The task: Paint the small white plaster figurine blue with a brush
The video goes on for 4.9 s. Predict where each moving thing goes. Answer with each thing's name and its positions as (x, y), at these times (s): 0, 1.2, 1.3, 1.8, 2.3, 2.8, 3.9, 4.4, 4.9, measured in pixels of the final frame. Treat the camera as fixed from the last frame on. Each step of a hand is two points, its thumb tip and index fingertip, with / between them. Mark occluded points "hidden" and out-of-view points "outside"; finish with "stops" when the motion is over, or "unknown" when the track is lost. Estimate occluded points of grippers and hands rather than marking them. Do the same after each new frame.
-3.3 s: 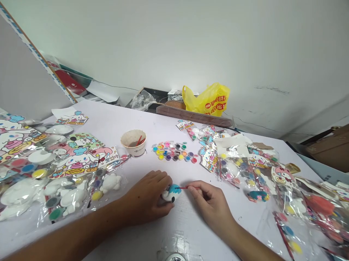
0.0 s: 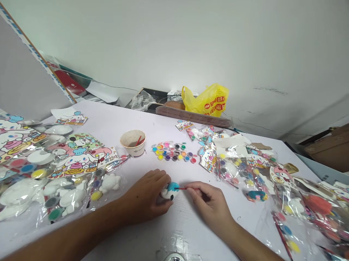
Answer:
thin red paintbrush: (186, 188) (186, 191) (184, 193) (187, 191) (187, 189) (176, 143) (172, 146) (164, 145) (161, 145)
right hand: (188, 189)/(182, 190) (188, 192)/(182, 192) (186, 193)/(180, 193) (186, 194)/(180, 192) (192, 189)/(192, 199) (178, 144)/(178, 148) (175, 145)/(177, 149) (166, 146)/(167, 150) (162, 146)/(162, 147)

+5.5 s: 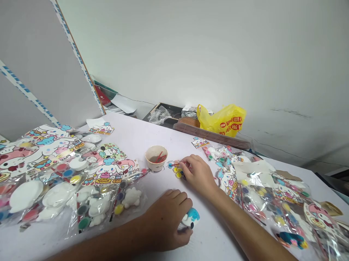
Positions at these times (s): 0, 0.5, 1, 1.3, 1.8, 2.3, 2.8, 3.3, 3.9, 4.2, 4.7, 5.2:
thin red paintbrush: (180, 163) (181, 163) (180, 162) (181, 163) (213, 192) (209, 216) (205, 217) (205, 216) (208, 214) (207, 215) (206, 214) (213, 210)
left hand: (187, 231)/(186, 219) (187, 232)/(186, 220) (187, 230)/(187, 220) (188, 230)/(187, 219) (187, 228)/(188, 216) (183, 224)/(187, 216) stops
right hand: (182, 163)/(181, 166) (182, 162)/(182, 167) (182, 162)/(182, 167) (183, 162)/(182, 167) (220, 184)/(223, 199) (214, 209)/(216, 225) (213, 212)/(215, 228) (213, 213)/(215, 227) (214, 212)/(217, 226) (214, 213)/(216, 227) (213, 214)/(215, 227) (222, 206)/(223, 221)

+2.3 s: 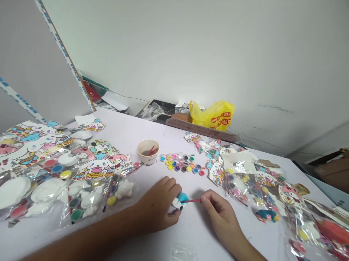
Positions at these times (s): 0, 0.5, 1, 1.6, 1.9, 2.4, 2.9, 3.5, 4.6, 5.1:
thin red paintbrush: (196, 201) (193, 202) (193, 201) (196, 199) (195, 201) (195, 199) (201, 195) (200, 197) (199, 198) (202, 197)
right hand: (201, 194)/(203, 208) (200, 197)/(202, 211) (200, 197)/(202, 210) (201, 196)/(204, 209) (201, 198)/(203, 210) (200, 198)/(202, 210) (208, 191)/(209, 204) (206, 190)/(209, 206) (205, 193)/(210, 208) unknown

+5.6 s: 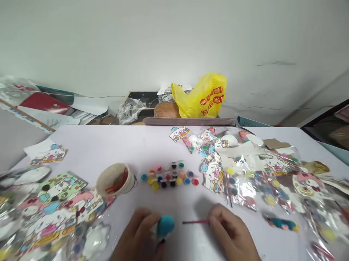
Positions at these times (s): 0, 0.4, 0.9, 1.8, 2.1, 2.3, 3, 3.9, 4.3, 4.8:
thin red paintbrush: (202, 222) (208, 217) (209, 209) (152, 177) (151, 176) (149, 175) (180, 210) (178, 231) (174, 235) (174, 236)
left hand: (153, 234)/(161, 220) (159, 243)/(165, 229) (159, 239)/(165, 225) (155, 242)/(162, 227) (154, 242)/(162, 227) (155, 242)/(162, 226) (154, 241)/(162, 228) (156, 238)/(160, 226) (154, 238)/(159, 226) (152, 237)/(158, 225)
right hand: (209, 216)/(215, 234) (216, 212)/(216, 227) (219, 214)/(218, 221) (151, 178)/(152, 182) (148, 176)/(149, 181) (147, 174)/(149, 182) (186, 212)/(187, 217) (184, 236)/(182, 237) (182, 242)/(179, 242) (180, 244)/(177, 243)

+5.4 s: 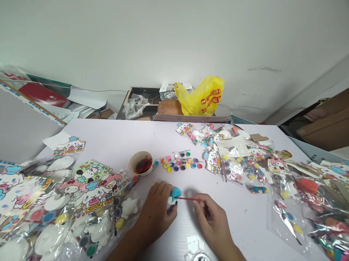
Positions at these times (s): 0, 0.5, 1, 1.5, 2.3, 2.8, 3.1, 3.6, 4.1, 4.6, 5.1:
thin red paintbrush: (190, 199) (192, 199) (192, 197) (193, 196) (190, 200) (178, 164) (166, 161) stops
right hand: (194, 202)/(190, 204) (196, 202)/(192, 204) (197, 201)/(193, 201) (196, 201)/(193, 202) (193, 203)/(190, 206) (181, 167)/(182, 172) (165, 160)/(167, 165) (166, 157)/(169, 166) (164, 157)/(167, 166) (166, 156)/(169, 164) (166, 155)/(168, 163)

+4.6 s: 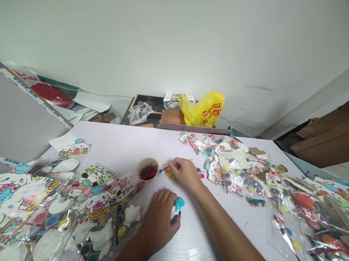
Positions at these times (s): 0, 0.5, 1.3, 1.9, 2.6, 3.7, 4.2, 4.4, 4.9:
thin red paintbrush: (170, 166) (170, 166) (170, 167) (198, 205) (193, 212) (193, 213) (195, 211) (191, 215) (191, 216)
right hand: (170, 164)/(173, 172) (170, 162)/(173, 171) (171, 163)/(172, 172) (207, 202)/(207, 214) (197, 211)/(198, 220) (198, 213)/(197, 220) (198, 212)/(198, 220) (196, 216)/(194, 223) (196, 217)/(195, 224)

